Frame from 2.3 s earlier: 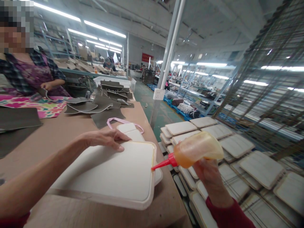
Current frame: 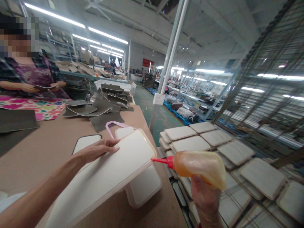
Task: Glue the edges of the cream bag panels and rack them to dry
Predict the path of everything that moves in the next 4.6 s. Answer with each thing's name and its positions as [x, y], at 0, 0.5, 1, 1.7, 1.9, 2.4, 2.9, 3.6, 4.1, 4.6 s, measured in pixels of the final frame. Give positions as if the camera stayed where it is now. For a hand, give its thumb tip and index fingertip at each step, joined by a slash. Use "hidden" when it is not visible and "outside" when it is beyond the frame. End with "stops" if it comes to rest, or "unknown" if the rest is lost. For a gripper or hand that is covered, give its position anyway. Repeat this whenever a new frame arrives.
glue squeeze bottle with red nozzle: [197, 167] [193, 162] [187, 161] [186, 160] [185, 161] [182, 164] [180, 167] [177, 173] [174, 178] [175, 180]
cream rounded bag panel: [105, 177] [116, 179] [116, 182] [115, 184] [115, 185] [116, 185] [120, 182] [125, 171] [126, 164] [124, 158]
left hand: [121, 150]/[130, 146] [125, 154]/[130, 151] [126, 155]/[129, 154] [127, 150]/[128, 152] [127, 150]/[128, 152] [128, 147]/[128, 150] [129, 143]/[128, 146] [132, 138]/[129, 141] [132, 135]/[128, 137] [128, 131]/[123, 134]
right hand: [192, 170]/[202, 163] [188, 165]/[198, 158] [185, 164]/[193, 156] [183, 164]/[189, 157] [183, 164]/[188, 156] [179, 168]/[184, 160] [176, 171]/[179, 167] [174, 179]/[178, 172] [171, 186]/[174, 183] [178, 184]/[175, 173]

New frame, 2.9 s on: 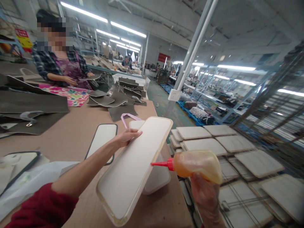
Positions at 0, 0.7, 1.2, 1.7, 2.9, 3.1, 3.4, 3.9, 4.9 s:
glue squeeze bottle with red nozzle: [195, 165] [192, 170] [188, 174] [189, 177] [181, 140] [175, 139] [174, 141] [179, 136] [180, 131]
cream rounded bag panel: [134, 168] [139, 159] [139, 153] [138, 148] [142, 157] [143, 158] [144, 158] [141, 153] [142, 150]
left hand: [145, 134]/[143, 137] [147, 130]/[144, 132] [147, 127]/[143, 129] [144, 123]/[138, 126] [148, 134]/[144, 135] [149, 137]/[146, 137] [148, 142]/[147, 139] [145, 137]/[145, 132] [147, 131]/[150, 126]
right hand: [191, 169]/[194, 165] [189, 175]/[192, 170] [185, 181]/[187, 179] [192, 181]/[189, 170] [181, 140]/[187, 134] [173, 140]/[180, 135] [173, 140]/[179, 138] [178, 138]/[185, 133] [177, 136]/[184, 131]

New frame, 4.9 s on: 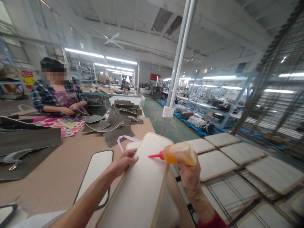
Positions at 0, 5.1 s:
glue squeeze bottle with red nozzle: [178, 154] [231, 184]
cream rounded bag panel: [139, 185] [248, 195]
cream rounded bag panel: [169, 206] [157, 192]
left hand: [143, 160]/[146, 152] [158, 186]/[149, 168]
right hand: [176, 161]/[183, 153] [230, 179]/[221, 177]

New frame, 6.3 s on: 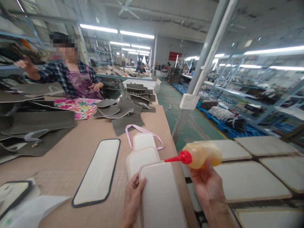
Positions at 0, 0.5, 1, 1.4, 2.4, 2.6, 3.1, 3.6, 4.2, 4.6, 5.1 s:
glue squeeze bottle with red nozzle: [201, 155] [266, 182] hidden hidden hidden hidden hidden outside outside outside outside
cream rounded bag panel: [161, 199] outside hidden hidden hidden hidden hidden hidden hidden hidden outside
left hand: [146, 174]/[143, 166] [151, 224]/[155, 217] outside outside outside outside outside outside outside [67, 223]/[77, 224] [74, 197]/[93, 187]
right hand: [203, 155]/[203, 153] [297, 207]/[253, 159] unknown

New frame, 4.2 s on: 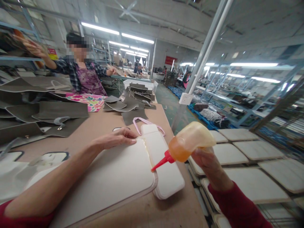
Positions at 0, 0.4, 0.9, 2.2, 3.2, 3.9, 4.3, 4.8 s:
glue squeeze bottle with red nozzle: [189, 141] [190, 143] [196, 144] [206, 130] [205, 135] [198, 132] [193, 135] [191, 138]
cream rounded bag panel: [97, 182] [100, 181] [105, 177] [114, 170] [131, 165] [128, 164] [127, 167] [127, 167]
left hand: [140, 143]/[137, 149] [137, 141]/[138, 146] [134, 136]/[137, 137] [136, 133]/[137, 135] [134, 131]/[130, 131] [132, 130]/[131, 131] [133, 130]/[129, 132] [135, 129]/[132, 130]
right hand: [190, 149]/[189, 133] [192, 150]/[192, 136] [196, 150]/[197, 138] [207, 135]/[208, 122] [203, 138]/[210, 130] [197, 135]/[200, 130] [191, 138]/[194, 132] [189, 141]/[191, 136]

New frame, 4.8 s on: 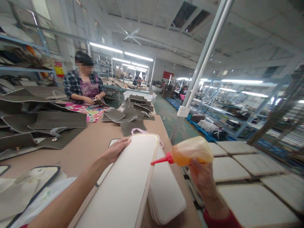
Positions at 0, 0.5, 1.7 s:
glue squeeze bottle with red nozzle: [191, 152] [190, 156] [195, 164]
cream rounded bag panel: [124, 185] [124, 187] [125, 191]
right hand: [189, 155]/[191, 150] [189, 159]/[192, 151] [194, 168]/[190, 156]

